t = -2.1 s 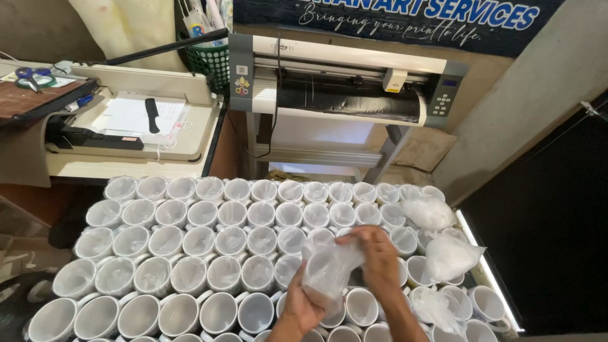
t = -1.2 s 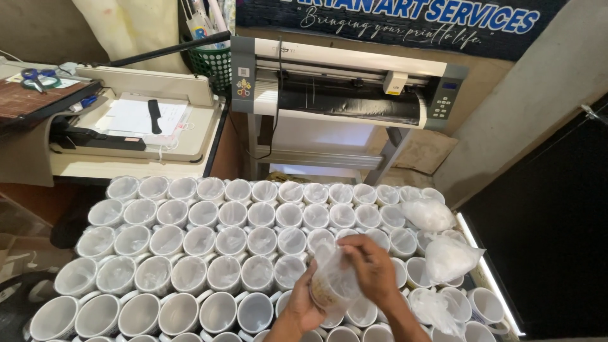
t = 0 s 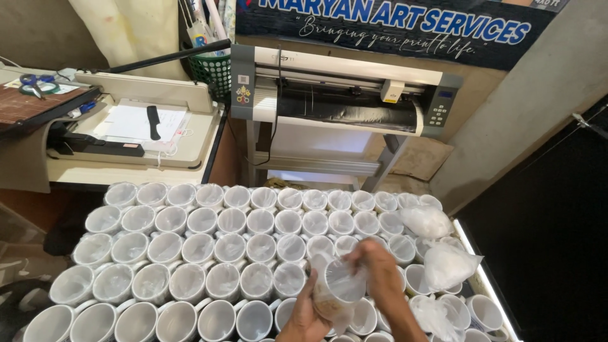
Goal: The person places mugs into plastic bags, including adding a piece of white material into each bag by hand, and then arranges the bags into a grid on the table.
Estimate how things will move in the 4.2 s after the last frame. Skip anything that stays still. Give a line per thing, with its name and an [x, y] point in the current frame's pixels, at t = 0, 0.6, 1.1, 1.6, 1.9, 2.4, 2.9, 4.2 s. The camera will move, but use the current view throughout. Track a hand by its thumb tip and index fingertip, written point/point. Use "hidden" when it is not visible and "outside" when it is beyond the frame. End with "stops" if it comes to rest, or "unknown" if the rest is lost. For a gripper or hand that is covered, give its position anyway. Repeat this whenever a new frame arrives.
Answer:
white mug with yellow print: [338, 292] [335, 288] [337, 288] [327, 284] [334, 291] [324, 282] [332, 292] [324, 285]
clear plastic bag: [339, 280] [338, 276] [339, 279] [335, 270] [338, 280] [331, 270] [335, 278] [322, 279]
left hand: [312, 271]/[340, 270] [307, 266]/[333, 263] [314, 274]/[337, 269] [297, 265]/[324, 260] [307, 265]/[338, 264] [296, 257]/[331, 254] [308, 265]/[337, 269] [308, 263]/[325, 262]
right hand: [371, 245]/[356, 260] [351, 268]/[341, 257] [364, 255]/[355, 254] [431, 251]/[426, 237] [352, 287]/[346, 264] [355, 293]/[371, 226] [342, 266]/[333, 263] [337, 285]/[339, 285]

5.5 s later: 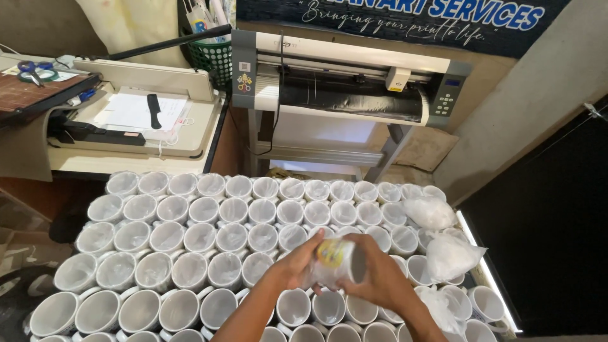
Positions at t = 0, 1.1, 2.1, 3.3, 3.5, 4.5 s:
white mug with yellow print: [336, 261] [322, 269] stops
clear plastic bag: [333, 262] [322, 269] stops
left hand: [321, 231]/[344, 254] [300, 273]/[301, 249] [300, 274]/[301, 249] [311, 279]/[306, 252] [309, 276]/[304, 250] [396, 290]/[396, 288]
right hand: [340, 289]/[343, 239] [309, 280]/[324, 252] [334, 267]/[340, 272] [370, 281]/[375, 270] [429, 297]/[435, 290] outside/[461, 339]

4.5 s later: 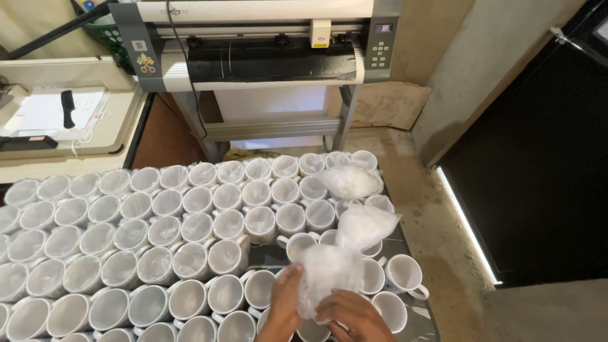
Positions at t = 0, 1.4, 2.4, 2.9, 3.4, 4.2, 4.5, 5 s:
clear plastic bag: hidden [386, 259] [408, 264] [329, 251] [269, 243] [240, 244] [227, 239] [223, 236]
loose bundle of plastic bags: [329, 274] [326, 270] [377, 280] [371, 277] stops
left hand: [300, 267]/[306, 265] [346, 332]/[345, 313] [365, 277]/[365, 272] [311, 246]/[311, 242] [246, 231]/[255, 231] [195, 220]/[201, 226] [206, 221]/[208, 224] [191, 240]/[190, 236]
right hand: [328, 330]/[324, 320] [387, 270]/[385, 262] [400, 265]/[399, 257] [322, 257]/[323, 247] [279, 238]/[281, 239] [276, 238]/[280, 232] [227, 252]/[229, 245] [223, 257]/[235, 211]

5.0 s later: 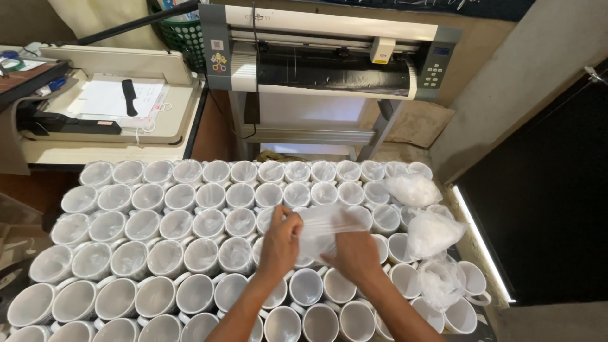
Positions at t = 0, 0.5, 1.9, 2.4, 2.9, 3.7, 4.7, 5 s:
white mug with yellow print: [378, 250] [378, 250] [349, 241] [328, 231] [355, 223] [351, 229] [360, 239] [359, 238]
clear plastic bag: [325, 231] [315, 245] [346, 232] [320, 226] [361, 238] [355, 234] [364, 248] [360, 243]
left hand: [294, 232]/[297, 229] [288, 241]/[307, 224] [312, 249]/[320, 211] [352, 282]/[375, 259] [349, 294]/[354, 283] [382, 299]/[363, 268] [325, 234]/[319, 219] [315, 226]/[314, 230]
right hand: [320, 251]/[335, 208] [319, 272]/[316, 239] [364, 248]/[356, 240] [340, 266]/[337, 254] [348, 254]/[353, 235] [356, 275]/[360, 260] [375, 248]/[354, 239] [364, 255]/[352, 246]

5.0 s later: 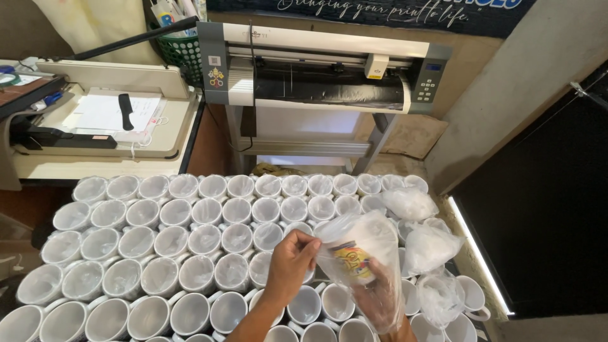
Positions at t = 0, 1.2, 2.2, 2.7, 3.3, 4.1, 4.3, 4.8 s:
white mug with yellow print: [359, 253] [311, 267] [305, 271] [321, 279] [312, 276] [330, 283] [319, 276] [325, 275]
clear plastic bag: [361, 258] [320, 269] [310, 252] [322, 264] [318, 260] [329, 271] [322, 267] [328, 267]
left hand: [316, 241]/[315, 245] [288, 249]/[314, 249] [280, 260]/[309, 255] [300, 262]/[329, 259] [293, 258]/[320, 254] [302, 260]/[333, 263] [293, 257]/[327, 259] [298, 253]/[328, 253]
right hand: [364, 270]/[352, 261] [336, 258]/[354, 226] [361, 248]/[365, 225] [336, 250]/[326, 245] [352, 254]/[358, 214] [355, 230]/[342, 241] [393, 229]/[385, 220] [341, 267]/[331, 248]

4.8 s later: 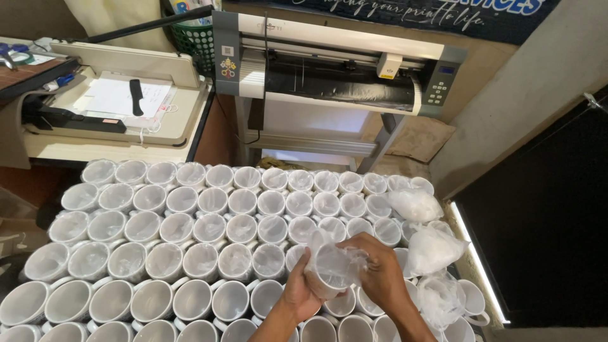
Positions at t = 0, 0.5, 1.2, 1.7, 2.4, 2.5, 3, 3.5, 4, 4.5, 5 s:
white mug with yellow print: [330, 273] [317, 270] [325, 264] [336, 268] [328, 266] [330, 266] [320, 253] [320, 233] [352, 252] [341, 257] [333, 259]
clear plastic bag: [334, 265] [322, 257] [331, 252] [336, 258] [324, 257] [326, 257] [318, 250] [320, 230] [350, 252] [339, 258] [332, 259]
left hand: [304, 249]/[334, 251] [294, 250]/[323, 249] [299, 245]/[330, 245] [308, 252]/[333, 245] [305, 250]/[333, 253] [304, 251]/[333, 253] [292, 238]/[318, 238] [295, 214]/[319, 214] [316, 232]/[328, 241] [317, 271]/[312, 243] [317, 272]/[314, 243]
right hand: [349, 267]/[340, 247] [385, 248]/[391, 222] [373, 249]/[377, 233] [342, 254]/[332, 238] [309, 287]/[327, 275] [308, 292]/[325, 275] [325, 286]/[325, 260] [337, 263]/[343, 214] [353, 261]/[370, 229] [331, 256]/[355, 235] [318, 261]/[341, 243]

